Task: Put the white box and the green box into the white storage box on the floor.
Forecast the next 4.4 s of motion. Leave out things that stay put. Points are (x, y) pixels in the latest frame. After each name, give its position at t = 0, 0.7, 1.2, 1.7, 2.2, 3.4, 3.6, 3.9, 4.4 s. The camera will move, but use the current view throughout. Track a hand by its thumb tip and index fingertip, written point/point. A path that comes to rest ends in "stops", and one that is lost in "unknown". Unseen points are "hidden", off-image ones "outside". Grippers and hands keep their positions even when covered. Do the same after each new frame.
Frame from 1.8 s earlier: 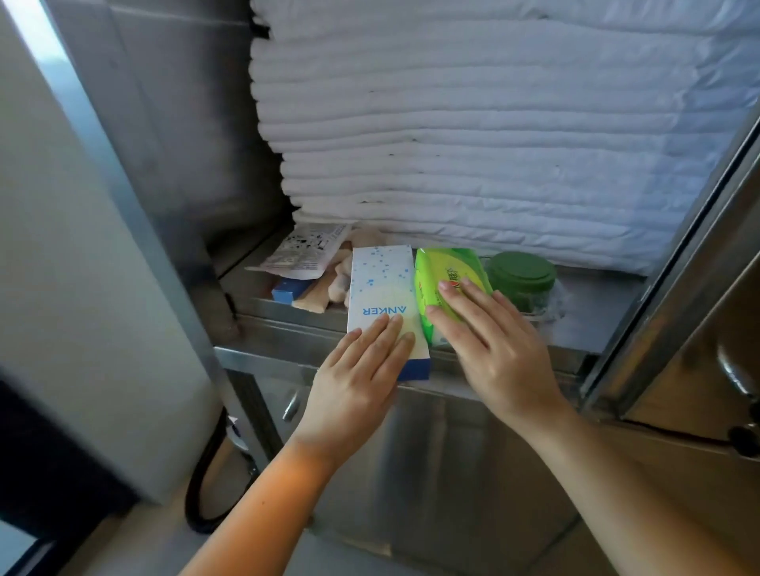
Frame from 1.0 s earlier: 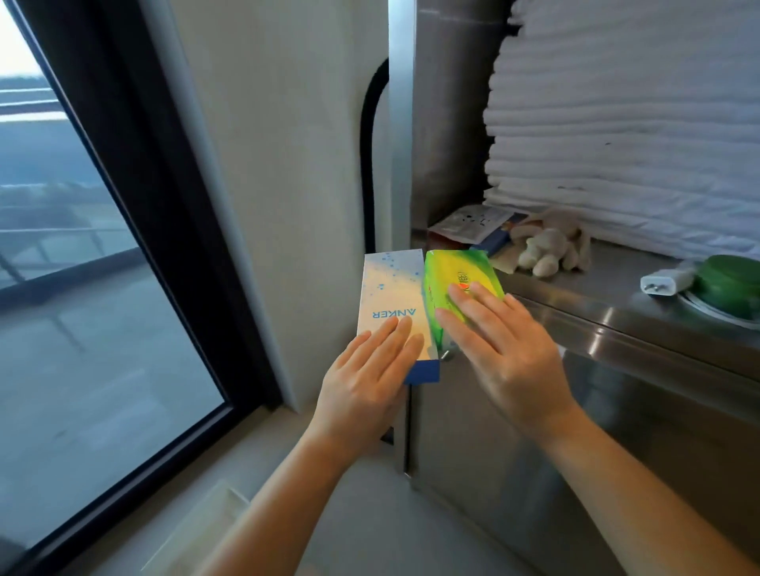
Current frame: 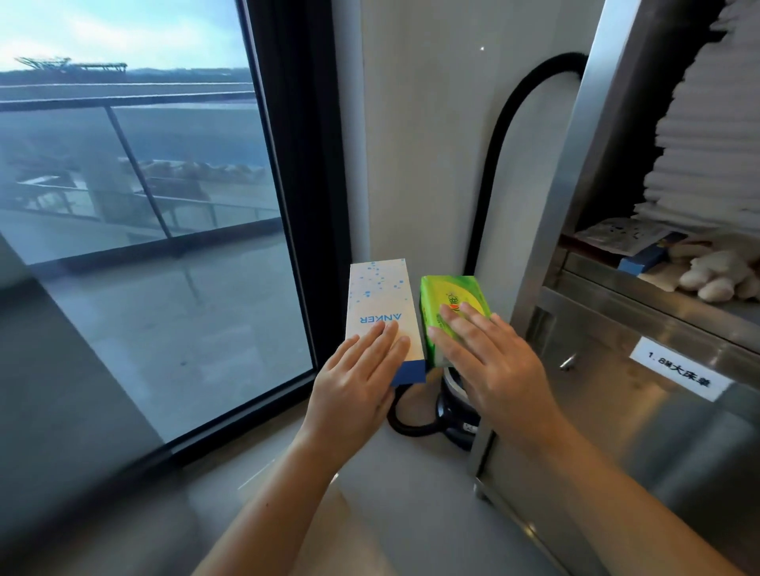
white Anker box: (384, 319) (307, 315) (300, 277) (236, 271) (210, 261) (243, 359) (254, 384) (268, 411) (270, 439)
green tissue pack: (456, 318) (373, 309) (356, 265) (287, 260) (260, 252) (271, 347) (281, 371) (290, 402) (290, 427)
left hand: (387, 369)/(398, 337) (311, 358)/(322, 329) (310, 323)/(316, 288) (250, 316)/(252, 282) (226, 302)/(224, 271) (256, 377)/(255, 364) (265, 403)/(265, 389) (276, 427)/(277, 415) (278, 451)/(278, 441)
right hand: (460, 340)/(438, 322) (376, 329)/(360, 314) (362, 281)/(345, 272) (294, 273)/(277, 267) (267, 274)/(250, 256) (274, 357)/(264, 353) (285, 379)/(276, 375) (294, 409)/(285, 407) (294, 433)/(287, 432)

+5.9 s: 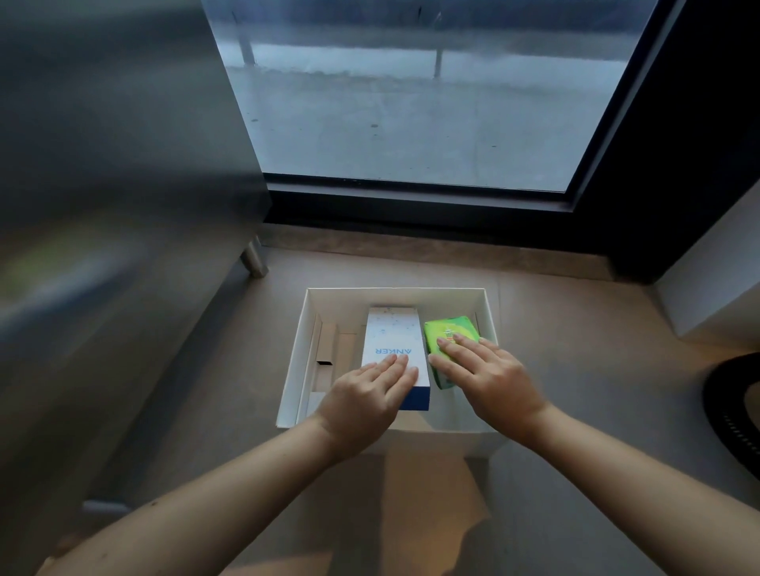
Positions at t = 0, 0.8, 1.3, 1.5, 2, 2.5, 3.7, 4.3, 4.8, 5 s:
white Anker box: (394, 355) (406, 362) (412, 365) (411, 368) (402, 367) (473, 375) stops
green tissue pack: (455, 348) (460, 357) (462, 357) (460, 357) (459, 359) (458, 361) (398, 343) (472, 334) stops
left hand: (388, 400)/(406, 377) (418, 398)/(432, 356) (419, 402)/(430, 354) (420, 404)/(430, 350) (405, 395)/(419, 351) (413, 397)/(401, 351) (381, 389)/(368, 358) (390, 372)/(376, 334) (448, 365)/(439, 329) (474, 361)/(465, 321)
right hand: (460, 377)/(438, 355) (467, 380)/(445, 357) (469, 382)/(447, 357) (469, 384)/(446, 357) (469, 388)/(444, 361) (469, 386)/(443, 362) (397, 376)/(375, 349) (419, 395)/(422, 336) (469, 384)/(479, 330) (493, 380)/(499, 328)

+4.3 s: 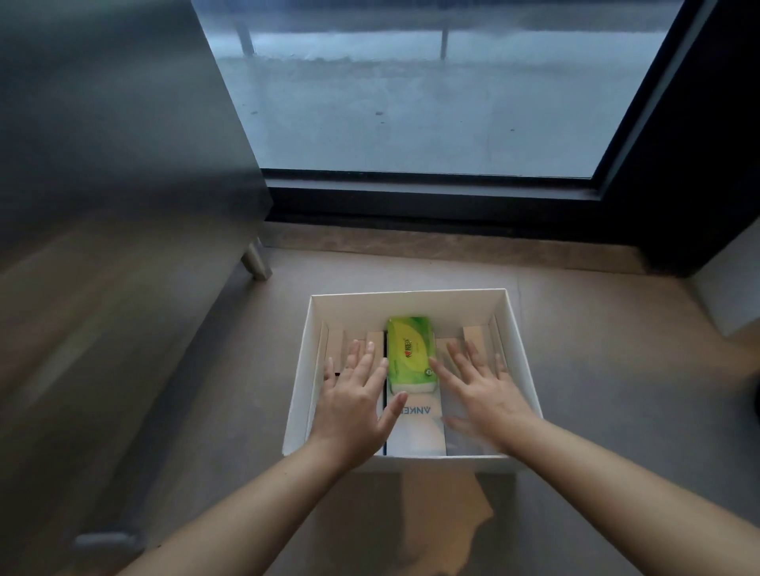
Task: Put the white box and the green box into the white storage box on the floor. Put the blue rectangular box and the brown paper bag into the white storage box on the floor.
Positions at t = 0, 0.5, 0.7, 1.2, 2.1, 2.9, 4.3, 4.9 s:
left hand: (405, 388)/(387, 344) (469, 381)/(457, 338) (498, 375)/(486, 329) (506, 380)/(496, 340) (472, 357)/(463, 313) unknown
right hand: (436, 409)/(437, 345) (491, 397)/(501, 336) (518, 392)/(523, 334) (524, 392)/(533, 336) (526, 346)/(528, 295) unknown

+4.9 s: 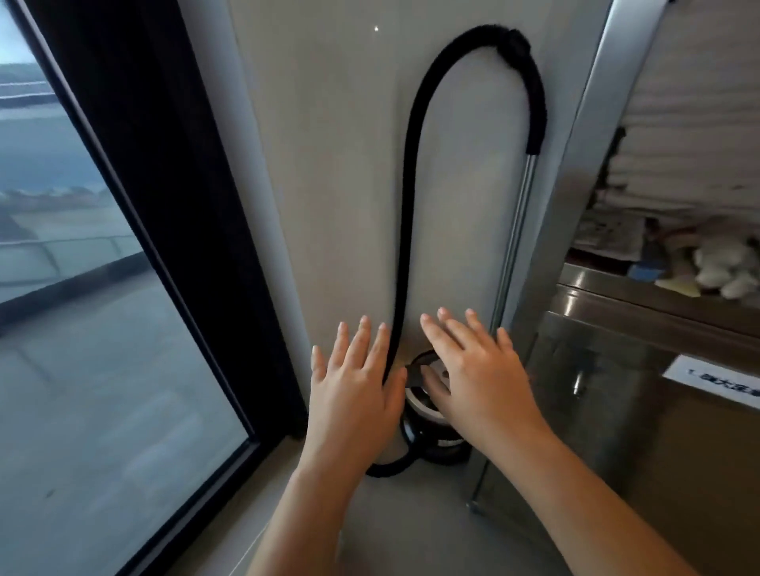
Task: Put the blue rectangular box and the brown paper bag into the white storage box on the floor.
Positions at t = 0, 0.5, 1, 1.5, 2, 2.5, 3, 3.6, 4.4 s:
brown paper bag: (679, 276) (679, 276) (679, 276) (679, 276) (679, 276) (679, 276) (679, 276) (679, 276) (693, 266)
left hand: (403, 362)/(383, 316) (679, 389)/(647, 328) outside outside outside (645, 312)/(655, 276) (623, 300)/(644, 265) (647, 281)/(654, 268) (638, 293)/(655, 267)
right hand: (419, 360)/(421, 300) (711, 390)/(713, 328) outside outside outside (691, 312)/(702, 276) (666, 311)/(667, 268) (691, 305)/(685, 274) (707, 307)/(696, 280)

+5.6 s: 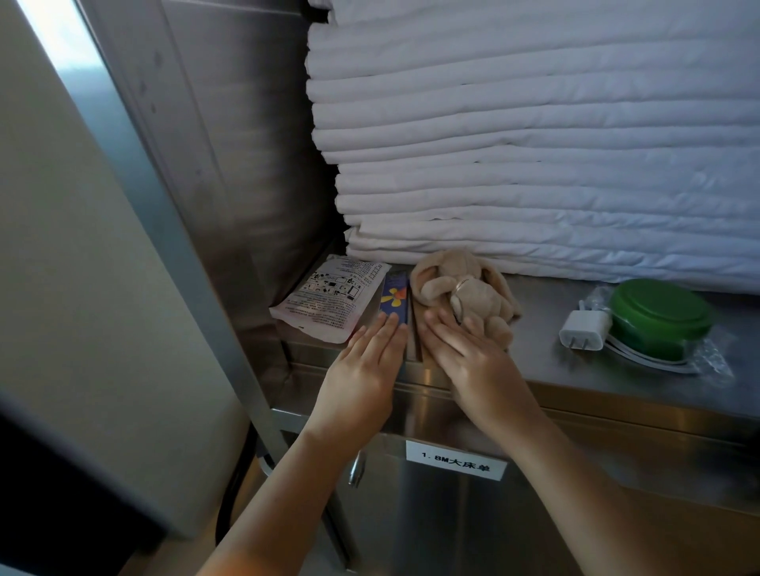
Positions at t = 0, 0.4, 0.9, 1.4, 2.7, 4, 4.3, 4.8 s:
blue rectangular box with flower print: (393, 311) (386, 300) (372, 307) (353, 340) outside outside outside outside
brown paper bag: (420, 318) (421, 317) (423, 322) (415, 343) outside outside outside outside
left hand: (373, 378)/(391, 332) (373, 372)/(387, 324) (361, 384)/(374, 331) (347, 433)/(360, 371) outside outside outside outside
right hand: (451, 361)/(429, 327) (444, 366)/(421, 331) (439, 356)/(412, 333) (422, 396)/(401, 372) outside outside outside outside

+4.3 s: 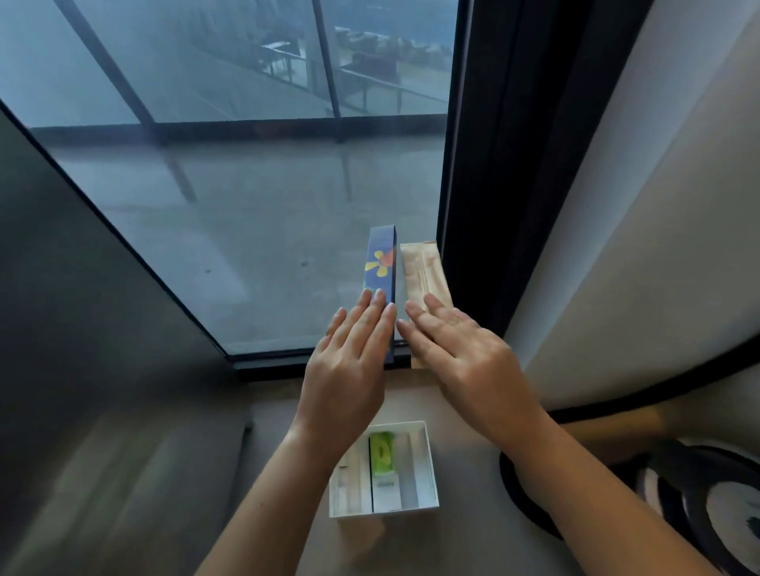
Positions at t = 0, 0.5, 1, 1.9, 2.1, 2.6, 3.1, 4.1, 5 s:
blue rectangular box with flower print: (379, 285) (359, 374) (369, 411) (381, 436) (383, 445) (380, 461) (371, 461) (369, 458) (378, 452)
brown paper bag: (426, 302) (380, 388) (387, 420) (397, 449) (400, 454) (407, 471) (400, 475) (400, 475) (401, 481)
left hand: (363, 351)/(381, 311) (350, 409)/(360, 388) (365, 435)/(371, 420) (382, 468)/(384, 450) (382, 476)/(386, 459) (377, 493)/(384, 476) (370, 492)/(374, 475) (368, 484)/(372, 469) (376, 484)/(380, 465)
right hand: (423, 335)/(408, 314) (380, 406)/(371, 393) (388, 435)/(380, 426) (397, 468)/(392, 456) (402, 475)/(396, 462) (410, 489)/(403, 478) (406, 493)/(395, 483) (412, 488)/(397, 476) (394, 498)/(389, 472)

